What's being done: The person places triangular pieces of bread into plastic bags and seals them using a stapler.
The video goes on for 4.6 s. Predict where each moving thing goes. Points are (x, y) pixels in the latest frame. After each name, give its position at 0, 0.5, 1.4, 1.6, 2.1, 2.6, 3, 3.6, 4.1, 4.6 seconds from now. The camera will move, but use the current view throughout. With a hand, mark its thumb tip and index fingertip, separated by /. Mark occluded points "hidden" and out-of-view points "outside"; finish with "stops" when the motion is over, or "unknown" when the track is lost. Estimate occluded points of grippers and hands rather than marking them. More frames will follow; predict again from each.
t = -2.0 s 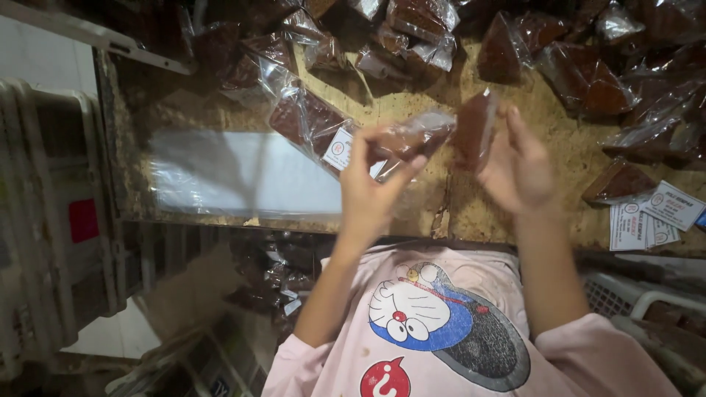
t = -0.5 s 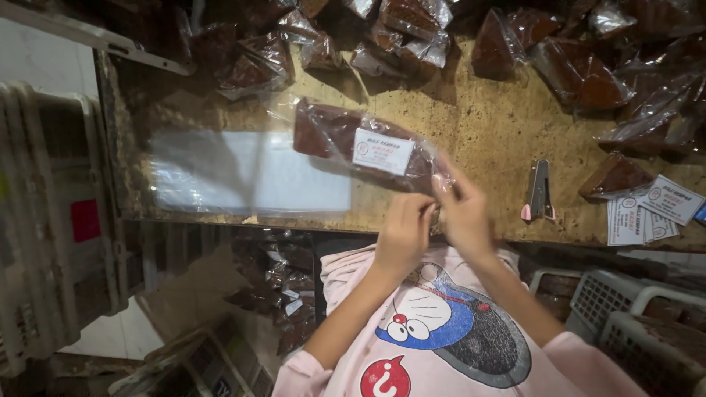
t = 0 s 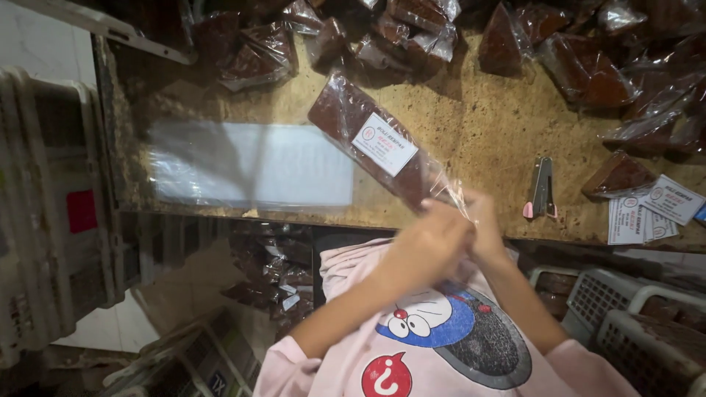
labeled plastic bag of bread: (375, 143) (408, 191) (444, 223) (438, 258) (462, 234) (476, 224) (455, 217) (462, 219) (463, 210) (242, 235)
pink and metal stapler: (542, 190) (542, 190) hidden hidden hidden hidden (540, 193) (592, 237) (623, 210) (527, 145)
left hand: (466, 232)/(473, 223) (467, 226)/(462, 152) (442, 233)/(440, 226) (472, 271)/(465, 218) (477, 225)/(473, 219) (494, 209)/(479, 181) (489, 238)/(469, 228) (499, 228)/(494, 216) (545, 250)/(557, 220) (288, 238)/(203, 234)
right hand: (445, 196)/(434, 185) (485, 202)/(443, 197) (532, 173)/(540, 235) (482, 251)/(480, 262) (482, 257)/(475, 184) (495, 190)/(477, 211) (530, 183)/(580, 174) (671, 253)/(582, 208) (692, 213)/(609, 201) (515, 135)/(538, 134)

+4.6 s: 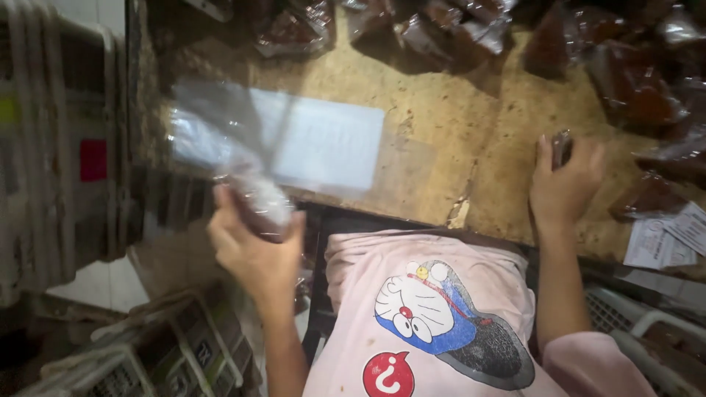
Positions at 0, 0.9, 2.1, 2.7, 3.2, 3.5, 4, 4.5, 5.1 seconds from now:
pink and metal stapler: (561, 149) hidden (558, 190) stops
clear plastic bag: hidden hidden hidden (288, 135) (291, 133) (296, 136) (304, 134) (300, 138) (324, 143)
wrapped bread triangle: hidden hidden (448, 144) (463, 170) (466, 167) (465, 165) (459, 168) (421, 165) (398, 170)
wrapped bread triangle: hidden hidden hidden (488, 112) (488, 112) (488, 112) (488, 112) (488, 112) (486, 95)
left hand: (305, 210)/(222, 193) (416, 167)/(395, 130) (448, 176)/(421, 132) (397, 171)/(386, 174) (403, 178)/(383, 188) (416, 184)/(400, 171) (396, 190)/(387, 177) (406, 200)/(405, 197) (389, 109)/(371, 93)

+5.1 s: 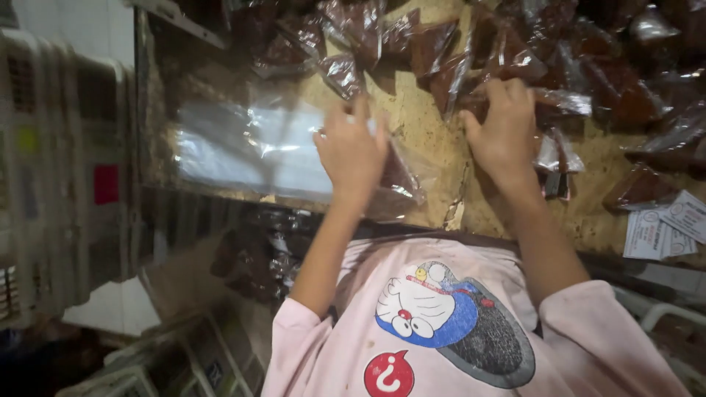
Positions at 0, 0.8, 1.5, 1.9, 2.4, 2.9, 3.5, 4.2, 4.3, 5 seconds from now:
clear plastic bag: (325, 154) (341, 150) (378, 152) (392, 158) (384, 152) (395, 146) (396, 139) (389, 139) stops
wrapped bread triangle: (397, 176) (397, 160) (414, 159) (427, 165) hidden hidden hidden hidden hidden hidden
wrapped bread triangle: (477, 101) (461, 153) (442, 185) (442, 199) hidden hidden hidden hidden hidden hidden
wrapped bread triangle: (514, 148) (514, 148) (514, 148) (514, 148) (514, 148) (514, 148) (514, 148) (500, 147) (442, 151) (417, 174)
wrapped bread triangle: (548, 152) (548, 152) (548, 152) (548, 152) (548, 152) (548, 152) (548, 152) (548, 152) (548, 152) (498, 172)
left hand: (385, 119)/(367, 106) (450, 192)/(445, 180) (459, 197)/(441, 153) (458, 219)/(449, 170) (422, 192)/(436, 156) (428, 183)/(434, 168) (445, 143)/(434, 115) (480, 177)/(457, 134) (465, 164)/(444, 130) (416, 177)/(407, 152)
right hand: (461, 120)/(479, 96) (474, 164)/(485, 140) (439, 213)/(453, 174) (452, 219)/(450, 176) (443, 198)/(440, 177) (445, 186)/(441, 170) (429, 181)/(438, 167) (477, 162)/(497, 145) (461, 180)/(461, 169) (501, 171)/(506, 159)

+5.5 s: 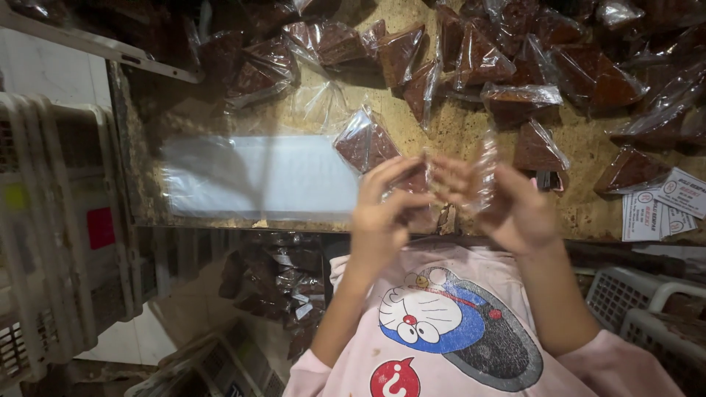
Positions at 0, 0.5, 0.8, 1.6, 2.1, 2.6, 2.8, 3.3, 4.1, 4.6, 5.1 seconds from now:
clear plastic bag: (370, 151) (375, 158) (380, 159) (392, 161) (384, 176) (380, 180) (383, 183) (383, 183) (375, 183) (377, 169) (355, 144)
wrapped bread triangle: (488, 184) (460, 169) (445, 229) (420, 169) hidden hidden hidden hidden hidden hidden hidden
wrapped bread triangle: (520, 105) (520, 105) (520, 105) (520, 105) (520, 105) (505, 101) (528, 104) (530, 151) (457, 169) (454, 189) hidden
left hand: (416, 198)/(423, 196) (398, 208)/(398, 195) (396, 210)/(398, 208) (435, 200)/(432, 197) (416, 195)/(405, 178) (424, 172)/(409, 150) (446, 111)/(423, 75) (388, 121)/(398, 121) (436, 215)/(405, 171) (448, 221)/(436, 179) (387, 196)/(392, 184)
right hand: (487, 167)/(460, 147) (437, 176)/(477, 137) (436, 235)/(433, 194) (438, 185)/(434, 156) (418, 193)/(416, 179) (496, 125)/(511, 80) (506, 116)/(532, 97) (544, 160)/(535, 134) (453, 182)/(468, 149) (433, 206)/(449, 169) (425, 206)/(421, 200)

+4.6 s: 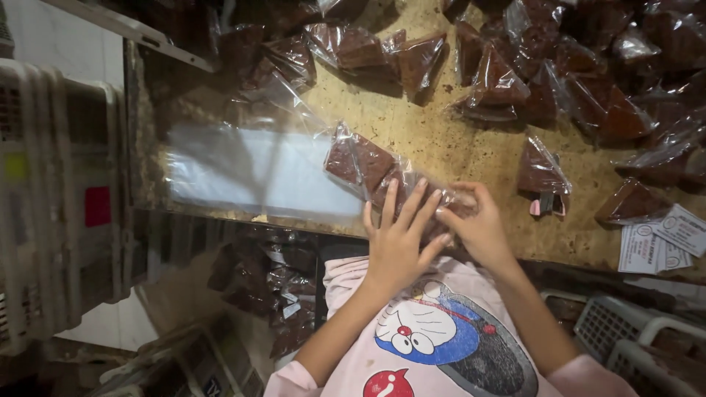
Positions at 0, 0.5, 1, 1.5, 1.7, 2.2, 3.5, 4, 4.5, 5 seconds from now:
clear plastic bag: (381, 176) (361, 150) (400, 157) (408, 169) (418, 168) (410, 167) (406, 168) (401, 168) (392, 166) (386, 169)
printed paper label: (682, 230) (682, 230) (682, 230) (682, 230) (682, 230) (682, 230) (678, 213) (480, 185) (410, 172) (402, 170)
left hand: (446, 235)/(438, 192) (387, 204)/(394, 192) (341, 116)/(298, 99) (336, 102)/(319, 98) (429, 148)/(402, 124) (438, 168)/(418, 136) (432, 168)/(415, 137) (395, 162)/(386, 132) (401, 161)/(388, 132) (431, 144)/(431, 124)
right hand: (433, 219)/(451, 183) (424, 218)/(421, 211) (481, 188)/(478, 185) (484, 172)/(476, 175) (495, 181)/(478, 177) (468, 197)/(455, 182) (683, 242)/(693, 244) (488, 200)/(496, 194) (420, 181)/(433, 195) (511, 179)/(557, 153)

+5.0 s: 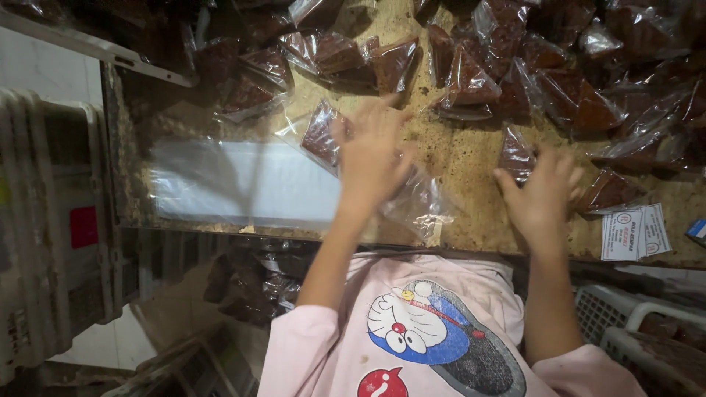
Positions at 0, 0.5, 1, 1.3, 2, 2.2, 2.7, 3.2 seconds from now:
wrapped bread triangle: (515, 152) (539, 160) (506, 191) (544, 186) (498, 174) (479, 195) (437, 226) hidden
wrapped bread triangle: (463, 111) (462, 112) (474, 132) (474, 152) hidden hidden hidden hidden
wrapped bread triangle: (470, 81) (472, 96) (461, 100) stops
left hand: (413, 138)/(412, 117) (453, 108)/(461, 99) (459, 139)/(493, 125) (462, 145)/(474, 117) (443, 215)/(443, 206) (421, 221)/(417, 215) (429, 219)/(424, 217) (425, 213)/(425, 213)
right hand: (495, 168)/(540, 139) (518, 162)/(547, 142) (486, 196)/(537, 170) (523, 187)/(558, 164) (466, 181)/(534, 152) (466, 213)/(493, 165) (439, 251)/(431, 222) (437, 246)/(428, 211)

